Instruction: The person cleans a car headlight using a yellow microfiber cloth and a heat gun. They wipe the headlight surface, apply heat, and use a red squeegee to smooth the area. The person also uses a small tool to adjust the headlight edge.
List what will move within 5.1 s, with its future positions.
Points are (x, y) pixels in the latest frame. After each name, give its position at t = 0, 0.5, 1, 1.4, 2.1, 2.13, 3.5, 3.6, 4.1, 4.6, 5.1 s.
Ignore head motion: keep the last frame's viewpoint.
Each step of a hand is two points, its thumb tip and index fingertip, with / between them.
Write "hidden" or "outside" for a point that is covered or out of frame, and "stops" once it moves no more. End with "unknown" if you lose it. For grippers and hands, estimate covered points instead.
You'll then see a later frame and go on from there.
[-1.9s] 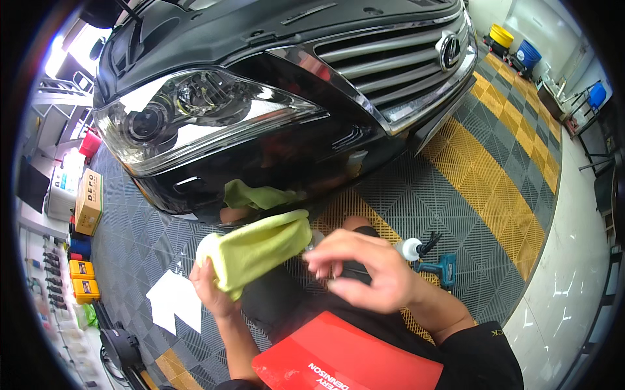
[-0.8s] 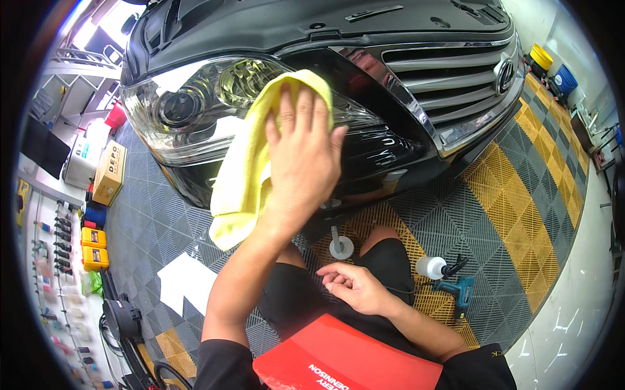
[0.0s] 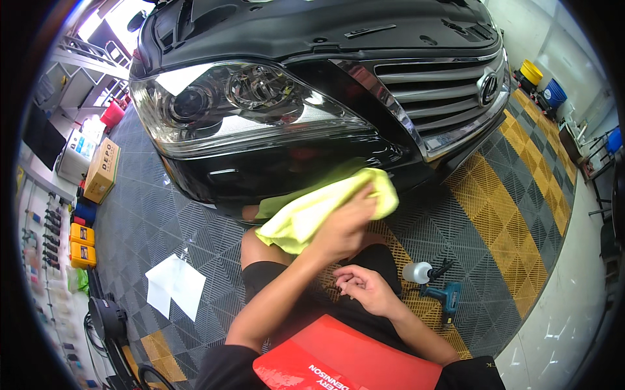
yellow microfiber cloth: (317, 209) (263, 298) (283, 305) (281, 309) (292, 247) stops
slim blade tool with blue tape: (370, 31) (370, 31) hidden hidden (388, 179) (390, 174) (403, 157) stops
left hand: (358, 221)/(382, 206) (205, 276)/(196, 266) (262, 290)/(259, 284) (260, 273)/(256, 272) (295, 207)/(296, 198) (300, 199)/(302, 187) (348, 167)/(347, 137) (348, 165)/(348, 137) (349, 168)/(353, 139) (357, 174)/(358, 143) (353, 171)/(353, 139)
right hand: (343, 287)/(335, 275) (366, 225)/(360, 224) (356, 27)/(374, 28) (420, 35)/(412, 32) (405, 187)/(396, 177) (406, 185)/(400, 176) (411, 166)/(412, 150) (411, 167)/(411, 151) (409, 171)/(410, 154) stops

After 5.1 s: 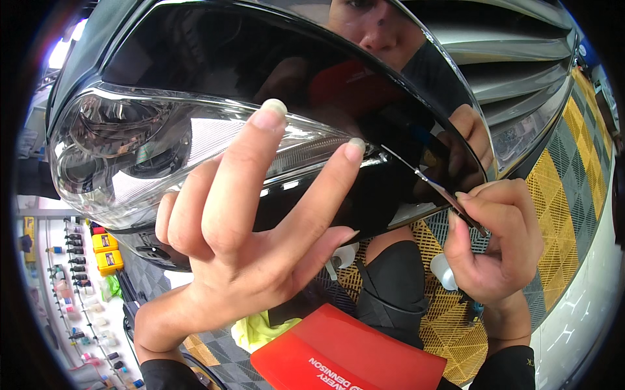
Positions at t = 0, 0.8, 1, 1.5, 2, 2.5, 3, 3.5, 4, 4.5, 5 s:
slim blade tool with blue tape: (441, 192) (432, 190) (430, 190) (428, 188) (428, 188) (428, 186) (428, 188) (429, 188) (430, 195) (434, 197) (438, 198)
left hand: (335, 235)/(326, 164) (316, 224)/(325, 173) (318, 223)/(327, 173) (316, 225)/(321, 171) (319, 221)/(323, 169) (315, 219)/(323, 172) (330, 224)/(328, 171) (318, 227)/(326, 179) (318, 226)/(328, 177) (322, 224)/(335, 175) (324, 217)/(335, 169)
right hand: (455, 215)/(466, 199) (448, 212)/(456, 195) (447, 212)/(455, 195) (445, 211)/(453, 193) (445, 211)/(451, 191) (446, 212)/(452, 191) (446, 212)/(454, 192) (448, 212)/(454, 193) (449, 221)/(456, 203) (452, 226)/(463, 204) (454, 226)/(465, 204)

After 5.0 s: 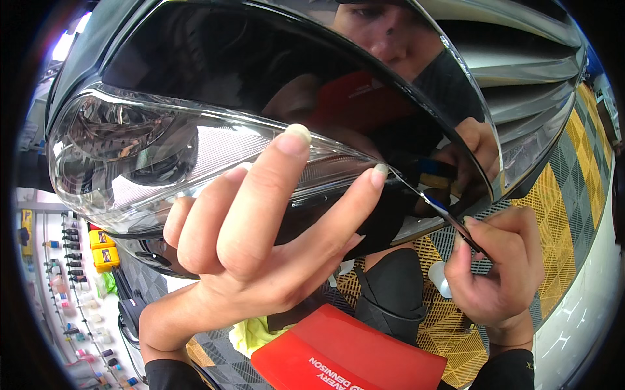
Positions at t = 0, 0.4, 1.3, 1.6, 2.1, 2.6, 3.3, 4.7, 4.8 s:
slim blade tool with blue tape: (444, 214) (454, 218) (442, 212) (440, 211) (440, 210) (437, 212) (438, 217) (432, 227) (431, 224)
left hand: (331, 232)/(345, 186) (334, 243)/(339, 187) (341, 237)/(345, 181) (342, 239)/(344, 181) (347, 240)/(345, 181) (339, 236)/(345, 183) (339, 230)/(350, 183) (325, 234)/(344, 185) (324, 232)/(343, 185)
right hand: (458, 242)/(470, 222) (464, 246)/(477, 227) (456, 236)/(467, 221) (454, 235)/(465, 220) (455, 233)/(465, 219) (450, 243)/(460, 224) (452, 251)/(461, 233) (440, 253)/(455, 242) (442, 246)/(456, 239)

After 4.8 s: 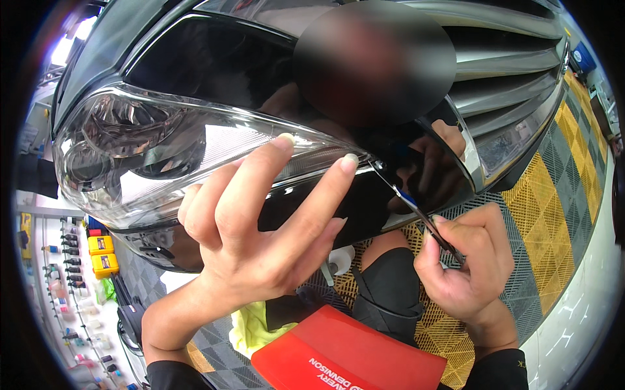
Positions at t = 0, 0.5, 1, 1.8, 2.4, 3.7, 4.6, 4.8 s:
slim blade tool with blue tape: (417, 212) (414, 194) (413, 190) (412, 194) (418, 199) stops
left hand: (317, 220)/(332, 174) (320, 221)/(333, 174) (315, 221)/(331, 175) (310, 221)/(331, 177) (311, 220)/(332, 179) (307, 216)/(342, 181) stops
right hand: (429, 233)/(440, 223) (430, 217)/(437, 206) (431, 215)/(436, 198) (431, 219)/(438, 198) (435, 219)/(443, 202) (440, 219)/(443, 203) stops

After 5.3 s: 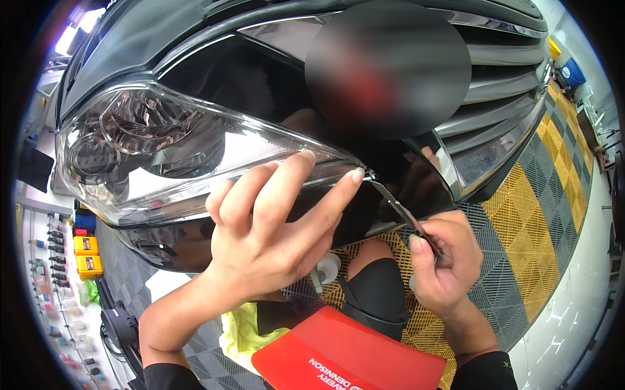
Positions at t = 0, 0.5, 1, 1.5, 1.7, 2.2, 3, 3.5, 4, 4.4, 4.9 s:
slim blade tool with blue tape: (402, 211) (393, 204) (398, 204) (394, 207) (393, 209) (393, 208) (437, 218) (433, 235) (382, 241) (400, 244) (391, 236)
left hand: (313, 216)/(347, 184) (312, 216)/(341, 182) (313, 218)/(343, 183) (313, 214)/(343, 182) (314, 214)/(345, 181) (317, 217)/(349, 182) (315, 217)/(347, 183) (325, 214)/(357, 180) (329, 217)/(357, 181) stops
right hand: (410, 240)/(422, 229) (398, 227)/(410, 220) (402, 228)/(416, 222) (394, 232)/(409, 226) (391, 232)/(405, 224) (387, 232)/(405, 223) (412, 239)/(439, 226) (413, 183)/(408, 161) (390, 175)/(378, 159) (392, 176)/(385, 163) (391, 170)/(382, 155)

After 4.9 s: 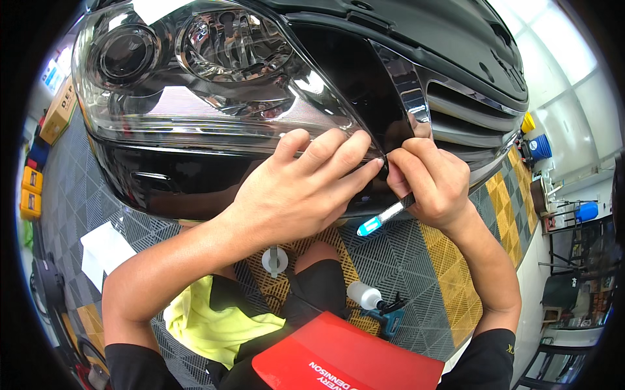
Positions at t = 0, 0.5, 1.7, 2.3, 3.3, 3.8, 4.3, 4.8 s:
red squeegee: (347, 358) (347, 358) (347, 358) (347, 358) (157, 292) (190, 283) (216, 277) (213, 271)
slim blade tool with blue tape: (387, 214) (392, 198) (369, 257) (315, 254) (286, 280) (398, 320) (402, 299) (428, 299)
white spray bottle with black trigger: (366, 296) (366, 296) (366, 296) (366, 296) (366, 296) (366, 296) (367, 311) (368, 322)
left hand: (338, 193)/(375, 165) (340, 197)/(375, 166) (295, 265)/(315, 250) outside (131, 286)/(165, 277) (171, 281)/(188, 279) (210, 285)/(210, 279) (199, 281)/(200, 278)
right hand: (396, 168)/(398, 154) (398, 150)/(399, 136) (364, 272)/(363, 268) (316, 272)/(311, 266) (298, 296)/(293, 281) (382, 312)/(398, 308) (394, 285)/(401, 272) (405, 281)/(415, 262)

